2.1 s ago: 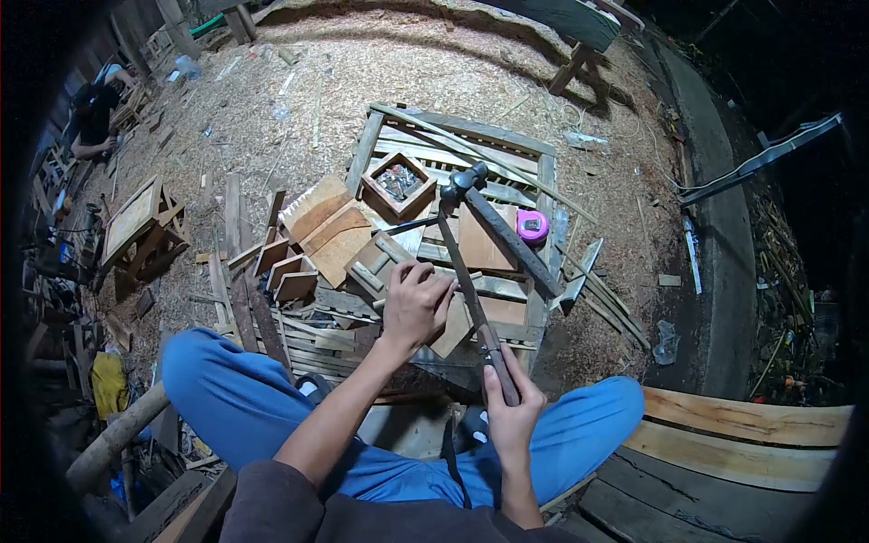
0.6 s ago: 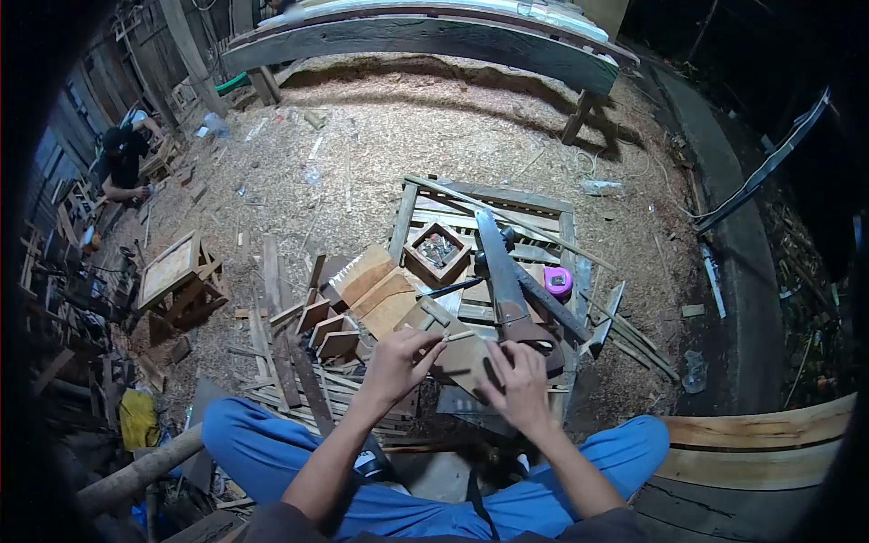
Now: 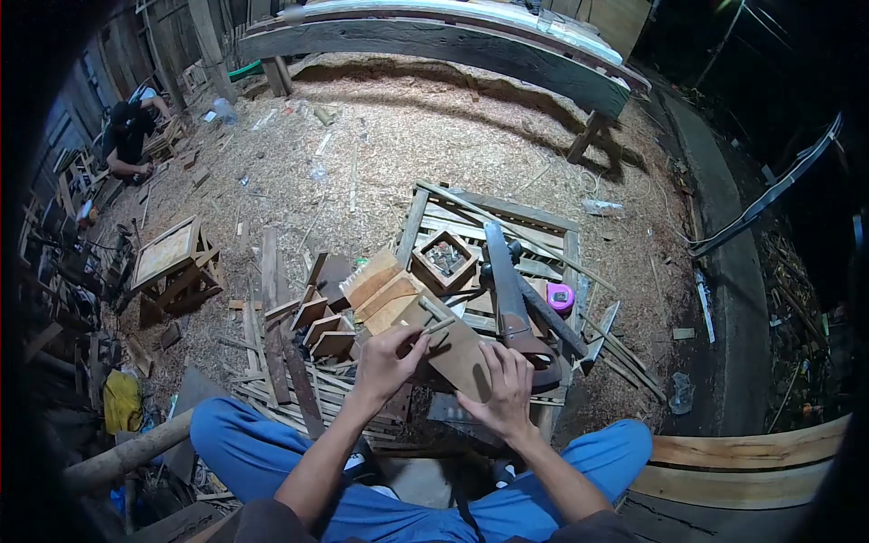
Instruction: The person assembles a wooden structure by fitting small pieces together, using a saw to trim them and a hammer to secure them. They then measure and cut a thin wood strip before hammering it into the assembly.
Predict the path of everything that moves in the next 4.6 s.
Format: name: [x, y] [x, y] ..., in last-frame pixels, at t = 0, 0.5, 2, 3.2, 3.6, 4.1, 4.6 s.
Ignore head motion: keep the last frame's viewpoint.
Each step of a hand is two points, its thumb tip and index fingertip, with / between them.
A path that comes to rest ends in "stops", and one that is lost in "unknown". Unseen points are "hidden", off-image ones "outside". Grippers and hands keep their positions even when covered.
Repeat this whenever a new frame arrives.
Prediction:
hand saw with wooden handle: [511, 303] [511, 303] [603, 320] [621, 356] [592, 393] stops
short thin wood strip: [430, 331] [427, 329] [517, 377] [571, 380] [565, 385] stops
wooden panel with attached small blocks: [447, 345] [427, 332] [441, 334] stops
left hand: [426, 340]/[421, 331] [418, 341]/[414, 329] [507, 388]/[507, 376] [559, 387]/[568, 375] [563, 390]/[568, 383] [555, 394]/[570, 382] [565, 391]/[566, 383]
right hand: [461, 395]/[482, 342] [439, 374]/[463, 322] [577, 375]/[577, 360] [614, 397]/[632, 386] [578, 447]/[597, 438] [582, 444]/[585, 437] [578, 441]/[583, 433]

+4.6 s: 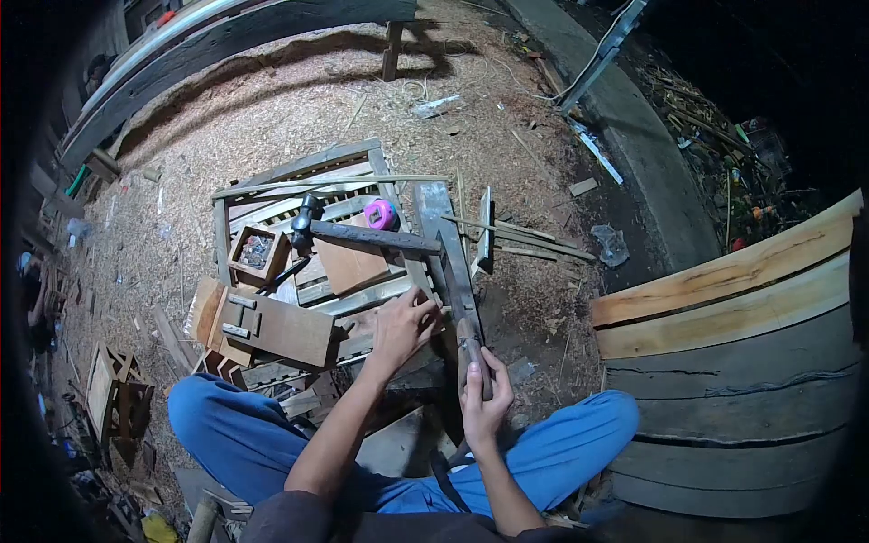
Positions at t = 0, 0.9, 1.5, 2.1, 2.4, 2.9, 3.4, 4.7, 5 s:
hand saw with wooden handle: [460, 312] [463, 328] [457, 311] [463, 331] [464, 333] [460, 315] [467, 333] [471, 338] [459, 312]
right hand: [471, 366]/[478, 352] [477, 386]/[486, 372] [470, 366]/[479, 353] [480, 394]/[487, 380] [485, 396]/[491, 383] [470, 365]/[476, 353] [482, 391]/[490, 375] [496, 396]/[496, 385] [474, 361]/[476, 351]

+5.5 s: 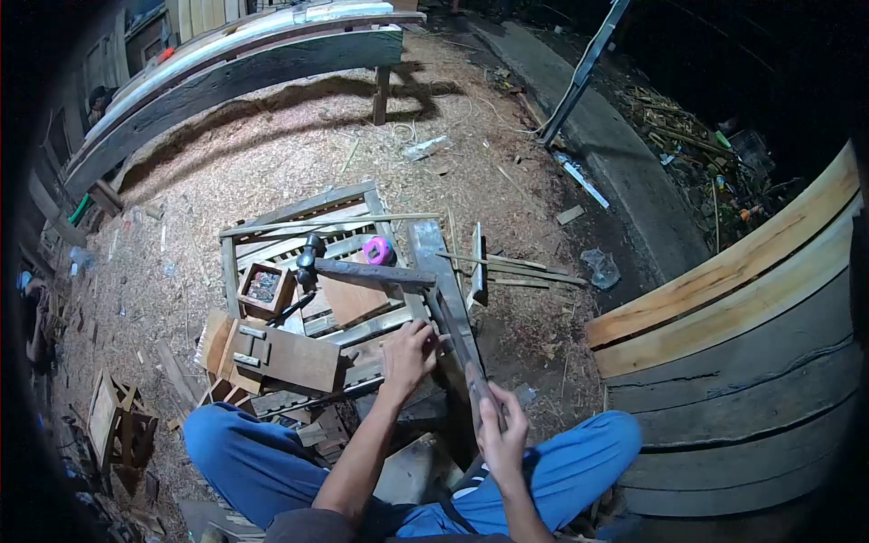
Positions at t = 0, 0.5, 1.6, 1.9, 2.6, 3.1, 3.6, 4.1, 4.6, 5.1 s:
hand saw with wooden handle: [464, 353] [468, 361] [463, 353] [464, 354] [465, 349] [461, 346] [463, 349] [455, 333] [464, 354] [463, 346]
right hand: [485, 401]/[486, 390] [487, 410]/[486, 399] [479, 406]/[480, 396] [485, 410]/[486, 399] [484, 398]/[484, 387] [484, 393]/[484, 384] [486, 404]/[488, 393] [472, 376]/[476, 367] [488, 405]/[490, 392] [483, 387]/[484, 376]

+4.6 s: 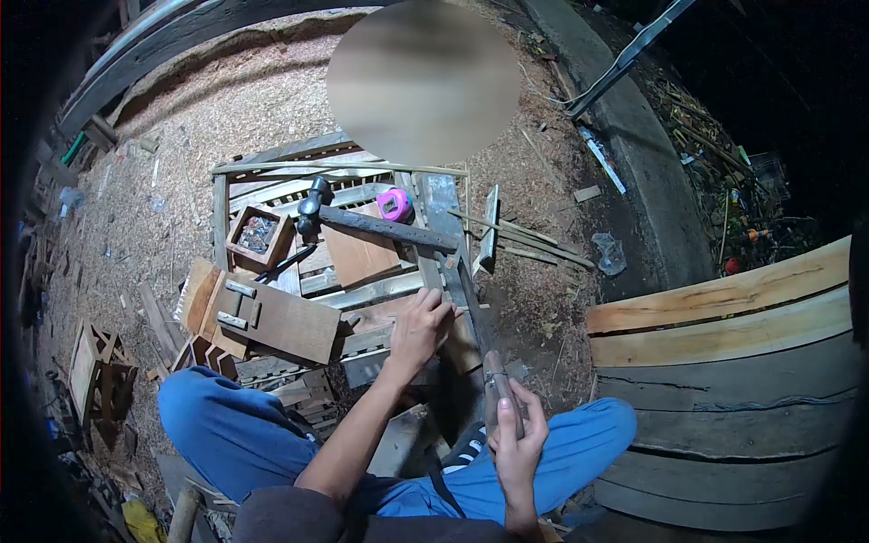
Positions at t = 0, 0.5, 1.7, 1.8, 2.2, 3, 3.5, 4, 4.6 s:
right hand: [504, 401]/[507, 385] [500, 379]/[501, 365] [503, 378]/[503, 363] [498, 380]/[498, 366] [506, 390]/[506, 376] [507, 386]/[509, 372] [503, 381]/[504, 369] [507, 392]/[507, 379] [507, 387]/[510, 372]

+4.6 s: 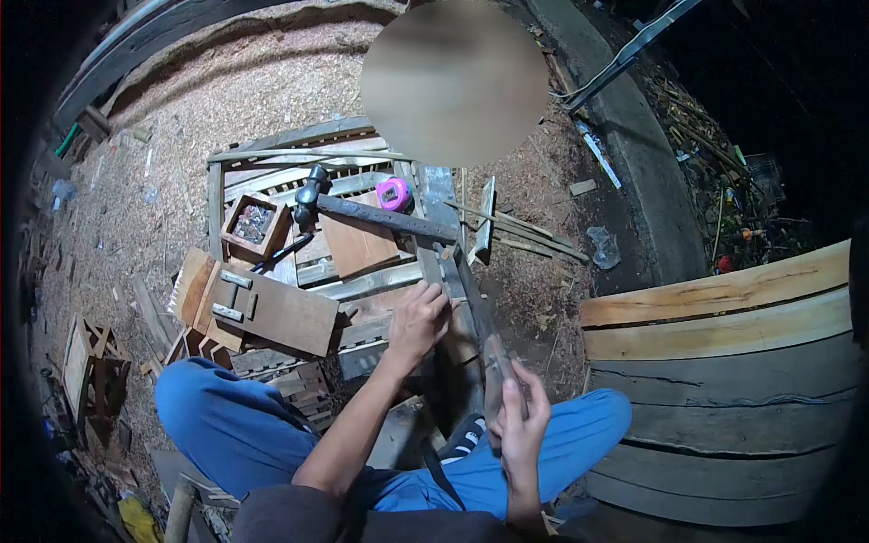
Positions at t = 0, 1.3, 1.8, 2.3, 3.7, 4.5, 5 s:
hand saw with wooden handle: [486, 329] [467, 326] [467, 324] [469, 327] [468, 314] [470, 318] [468, 330]
left hand: [451, 308]/[441, 306] [440, 302]/[421, 299] [435, 305]/[406, 301] [444, 307]/[413, 306] stops
right hand: [507, 379]/[509, 364] [484, 381]/[489, 364] [480, 379]/[484, 363] [482, 386]/[486, 370] [477, 374]/[481, 358] [473, 380]/[478, 362] [474, 392]/[478, 375]

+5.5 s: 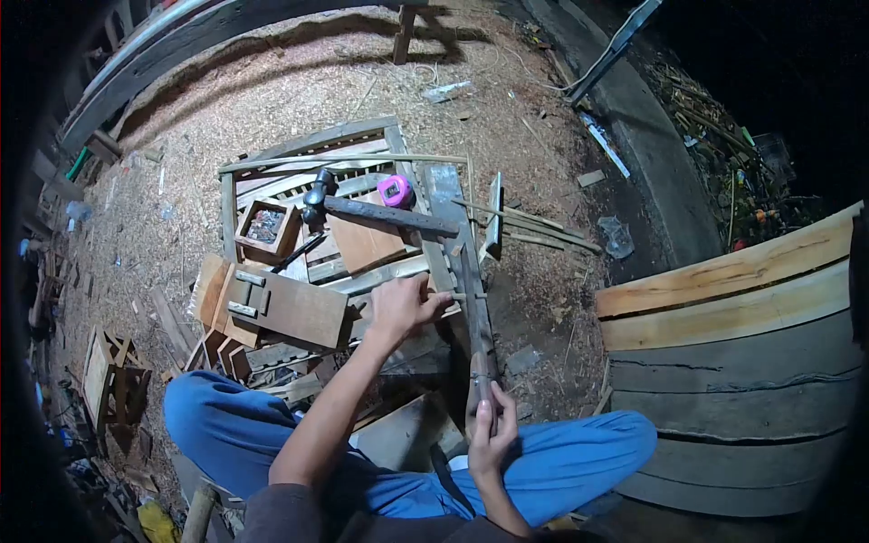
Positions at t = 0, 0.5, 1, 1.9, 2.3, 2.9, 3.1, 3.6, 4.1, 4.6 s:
hand saw with wooden handle: [477, 333] [473, 316] [501, 306] [355, 218] [360, 227] stops
short thin wood strip: [455, 296] [453, 297] [458, 288] [292, 235] [337, 239] [357, 276] [371, 282] [421, 260] [391, 267] [378, 261]
left hand: [450, 298]/[421, 294] [452, 295]/[422, 295] [452, 291]/[423, 288] [281, 252]/[245, 245] [316, 257]/[283, 252] [330, 290]/[302, 268] [329, 301]/[328, 273] [381, 276]/[392, 247] [362, 283]/[360, 258] [356, 272]/[345, 258]
right hand: [487, 401]/[491, 383] [479, 385]/[483, 367] [505, 392]/[511, 370] [372, 300]/[373, 274] [402, 244]/[407, 198] [413, 277]/[412, 259] [414, 275]/[412, 260] [450, 265]/[458, 244] [422, 272]/[414, 246] [399, 270]/[402, 250]

